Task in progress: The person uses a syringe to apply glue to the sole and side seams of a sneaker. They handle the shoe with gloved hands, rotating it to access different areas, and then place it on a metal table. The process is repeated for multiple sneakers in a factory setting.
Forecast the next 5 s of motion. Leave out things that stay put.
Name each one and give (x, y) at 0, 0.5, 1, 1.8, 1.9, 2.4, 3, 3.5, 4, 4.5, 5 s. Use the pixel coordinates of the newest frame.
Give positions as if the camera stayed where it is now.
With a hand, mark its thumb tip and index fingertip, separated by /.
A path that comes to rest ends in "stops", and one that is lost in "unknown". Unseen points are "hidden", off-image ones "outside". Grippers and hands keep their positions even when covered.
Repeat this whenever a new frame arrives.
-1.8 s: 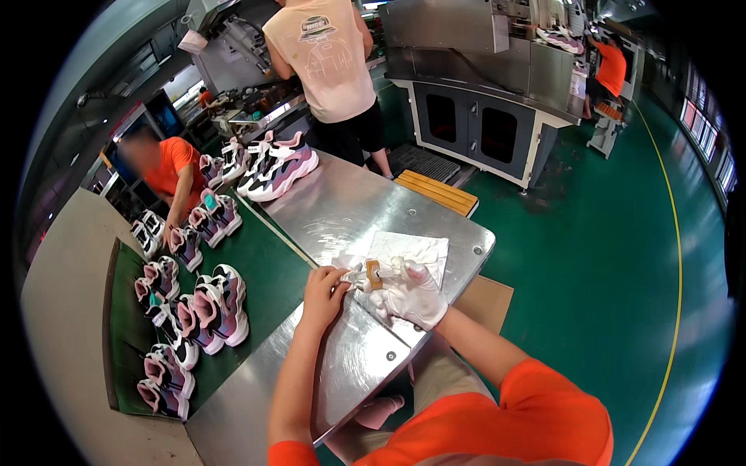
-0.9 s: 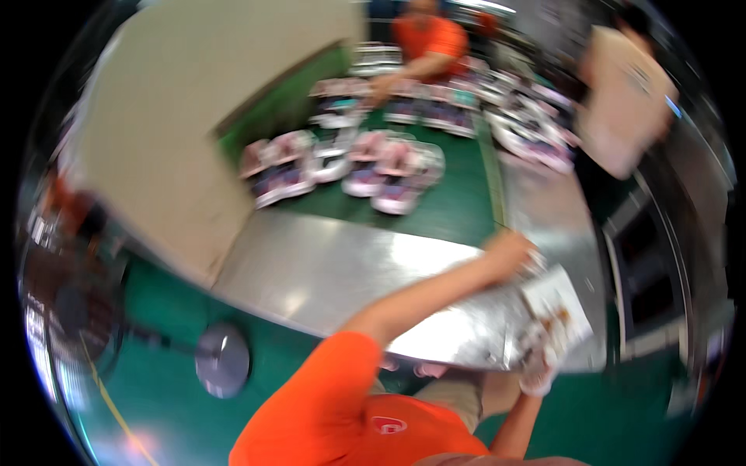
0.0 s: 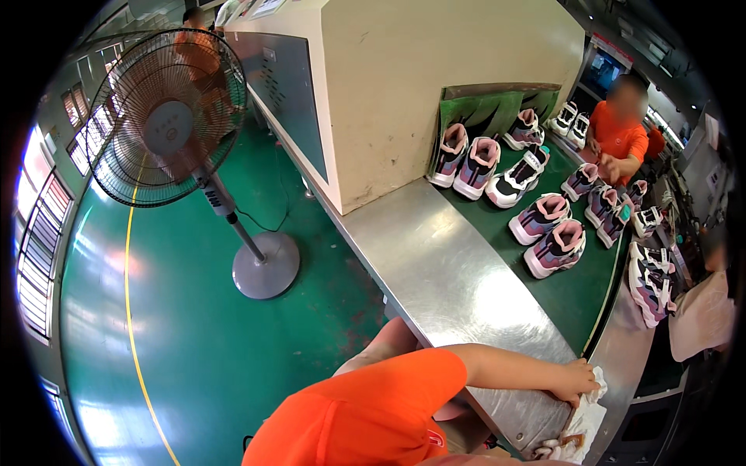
glue syringe: (571, 442) (577, 437) (573, 433) (573, 429) (572, 430) (571, 433) (573, 431) (565, 436) (539, 448) (533, 446) (556, 442)
white, pink and black sneaker: (645, 289) (645, 289) (645, 289) (645, 289) (645, 289) (645, 289) (645, 289) (645, 289) (645, 289) (645, 289) (638, 314)
white, pink and black sneaker: (655, 261) (655, 261) (655, 261) (655, 261) (655, 261) (655, 261) (655, 261) (655, 261) (655, 261) (657, 262) (654, 292)
white, pink and black sneaker: (555, 248) (555, 248) (555, 248) (555, 248) (555, 248) (555, 248) (558, 245) (530, 209) (533, 199) (543, 213) (543, 213)
white, pink and black sneaker: (539, 219) (539, 219) (539, 219) (539, 219) (539, 219) (539, 219) (539, 219) (512, 189) (514, 173) (522, 186) (522, 186)
white, pink and black sneaker: (477, 167) (477, 167) (477, 167) (477, 167) (477, 167) (482, 161) (477, 151) stops
white, pink and black sneaker: (449, 156) (449, 156) (449, 156) (449, 156) (449, 156) (452, 145) (447, 139) stops
left hand: (568, 412)/(595, 389) (582, 388)/(598, 372) (576, 387)/(592, 379) (565, 299)/(571, 294) (567, 282)/(574, 277) (471, 181)/(474, 145) (565, 293)/(578, 294) (544, 240)/(551, 230) (556, 236)/(564, 227) (638, 262)/(641, 246) (634, 297)/(644, 281)
right hand: (559, 444)/(575, 430) (551, 434)/(587, 436) (542, 425)/(581, 429) (543, 427)/(580, 423) (543, 428)/(581, 426) (544, 432)/(582, 431) (545, 428)/(581, 429) (532, 433)/(569, 434) (499, 444)/(541, 446) (527, 423)/(533, 423) (539, 415)/(559, 419)

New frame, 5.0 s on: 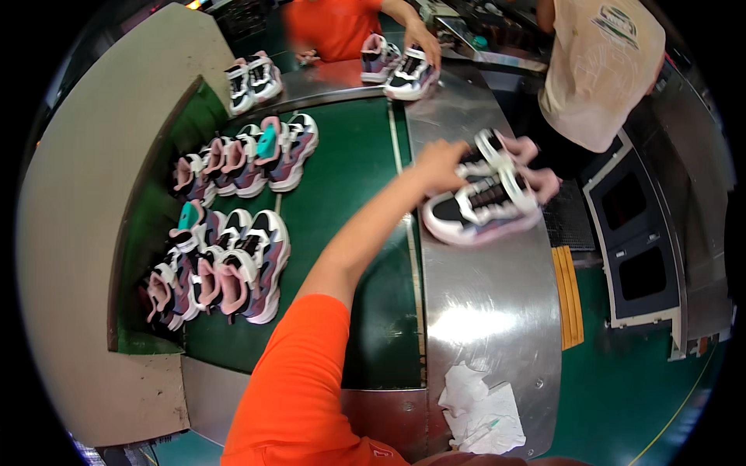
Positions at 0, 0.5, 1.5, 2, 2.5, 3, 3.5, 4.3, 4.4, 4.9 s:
glue syringe: (476, 436) (460, 443) (466, 430) (473, 430) (473, 427) (468, 458) (475, 463) (483, 464) (482, 463) outside
white, pink and black sneaker: (487, 207) (499, 311) outside outside outside outside outside outside stops
white, pink and black sneaker: (490, 157) (508, 250) (504, 301) stops
left hand: (467, 185)/(467, 148) (480, 276)/(487, 236) (342, 451)/(314, 399) (321, 462)/outside (311, 450)/(314, 462) outside outside outside stops
right hand: (428, 435)/(470, 402) (426, 437)/(470, 406) (424, 443)/(470, 419) (435, 443)/(483, 414) (431, 442)/(483, 414) outside/(484, 437) outside/(495, 441) outside/(498, 445) outside/(494, 446) outside

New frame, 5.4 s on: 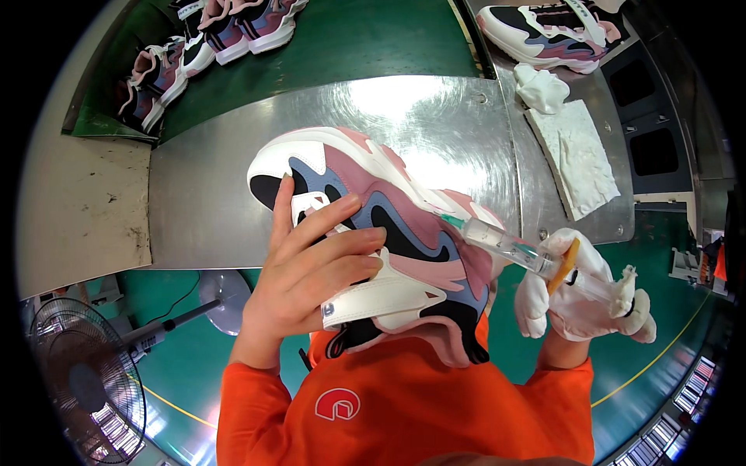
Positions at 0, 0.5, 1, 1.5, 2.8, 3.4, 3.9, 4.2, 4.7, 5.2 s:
glue syringe: (545, 262) (541, 258) (543, 261) (545, 260) (557, 270) (566, 288) (602, 209) (551, 185) (471, 184) (473, 176)
white, pink and black sneaker: (382, 239) (382, 239) (381, 239) (380, 239) (384, 238) (384, 237) (386, 239) (382, 246) (367, 244) (375, 242)
left hand: (369, 282)/(371, 262) (370, 279)/(372, 263) (365, 281)/(372, 266) (364, 280)/(373, 267) (364, 272)/(374, 261) (365, 276)/(376, 261) (360, 275)/(361, 260) (358, 283)/(356, 264) (359, 285)/(359, 261) (365, 289)/(371, 257)
right hand: (569, 287)/(535, 243) (562, 273)/(527, 239) (574, 274)/(525, 244) (612, 262)/(528, 245) (635, 290)/(538, 251) (633, 341)/(556, 269) (567, 260)/(616, 183) (502, 265)/(543, 166) (473, 297)/(434, 201) (488, 296)/(450, 223)

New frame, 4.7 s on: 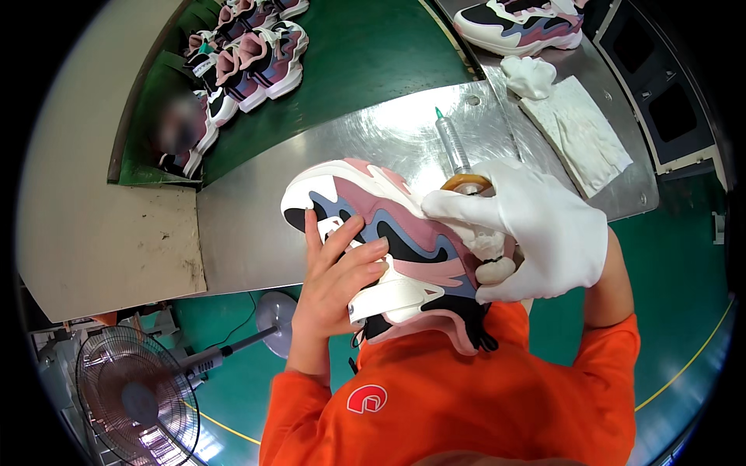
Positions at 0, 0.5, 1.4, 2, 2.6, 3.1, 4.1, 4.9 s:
glue syringe: (464, 181) (467, 174) (460, 77) (585, 71) (584, 145) (586, 155) (554, 153) (530, 157)
white, pink and black sneaker: (390, 250) (397, 248) (400, 251) (402, 253) (385, 189) (362, 127) (367, 170) (353, 223)
left hand: (389, 288)/(383, 265) (395, 291)/(391, 259) (394, 288)/(386, 259) (391, 289)/(387, 267) (356, 224)/(350, 195) (373, 174)/(353, 124) (354, 220)/(364, 175) (322, 261)/(326, 239)
right hand: (488, 285)/(431, 202) (502, 283)/(453, 219) (442, 166)/(450, 121) (531, 175)/(535, 82) (538, 193)/(594, 123) (548, 193)/(597, 142) (532, 203)/(563, 129) (451, 208)/(412, 195)

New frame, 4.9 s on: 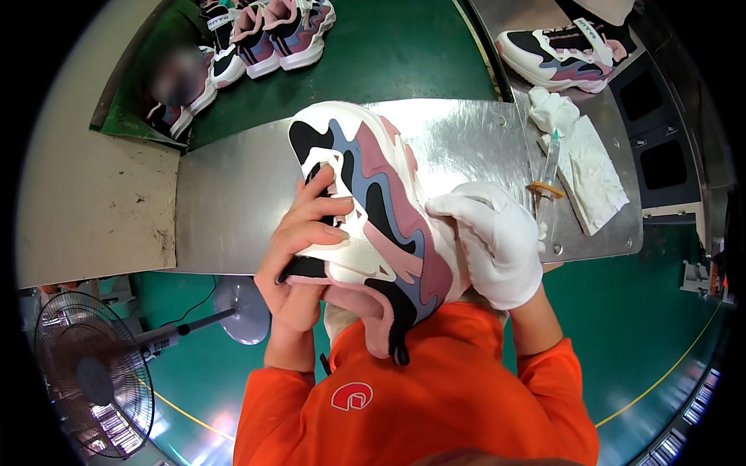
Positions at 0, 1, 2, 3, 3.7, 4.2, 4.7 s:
white, pink and black sneaker: (375, 224) (384, 218) (382, 226) (379, 227) (383, 225) (385, 228) (390, 230)
left hand: (335, 259)/(342, 236) (332, 246)/(341, 230) (329, 243)/(341, 225) (319, 252)/(329, 234) (334, 239)/(350, 219) (324, 255)/(336, 229) (332, 246)/(346, 214)
right hand: (470, 224)/(438, 205) (437, 242)/(445, 228) (434, 255)/(437, 220) (452, 223)/(452, 207) (468, 220)/(460, 204) (521, 253)/(549, 172) (523, 255)/(541, 181)

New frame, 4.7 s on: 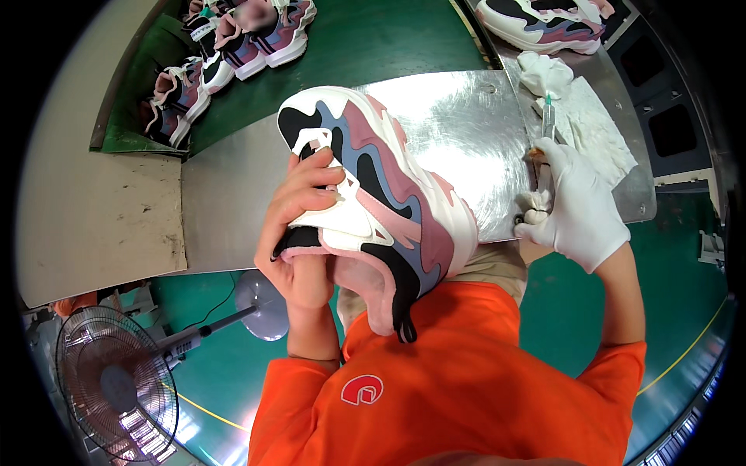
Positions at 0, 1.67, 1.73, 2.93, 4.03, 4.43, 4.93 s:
glue syringe: (543, 157) (514, 241) (514, 241) (556, 209) (437, 112) (494, 90) (459, 55)
right hand: (528, 226)/(539, 146) (521, 265)/(503, 239) (521, 260)/(503, 234) (566, 237)/(526, 176) (445, 234)/(426, 69) (486, 189)/(481, 52) (441, 136)/(415, 47)

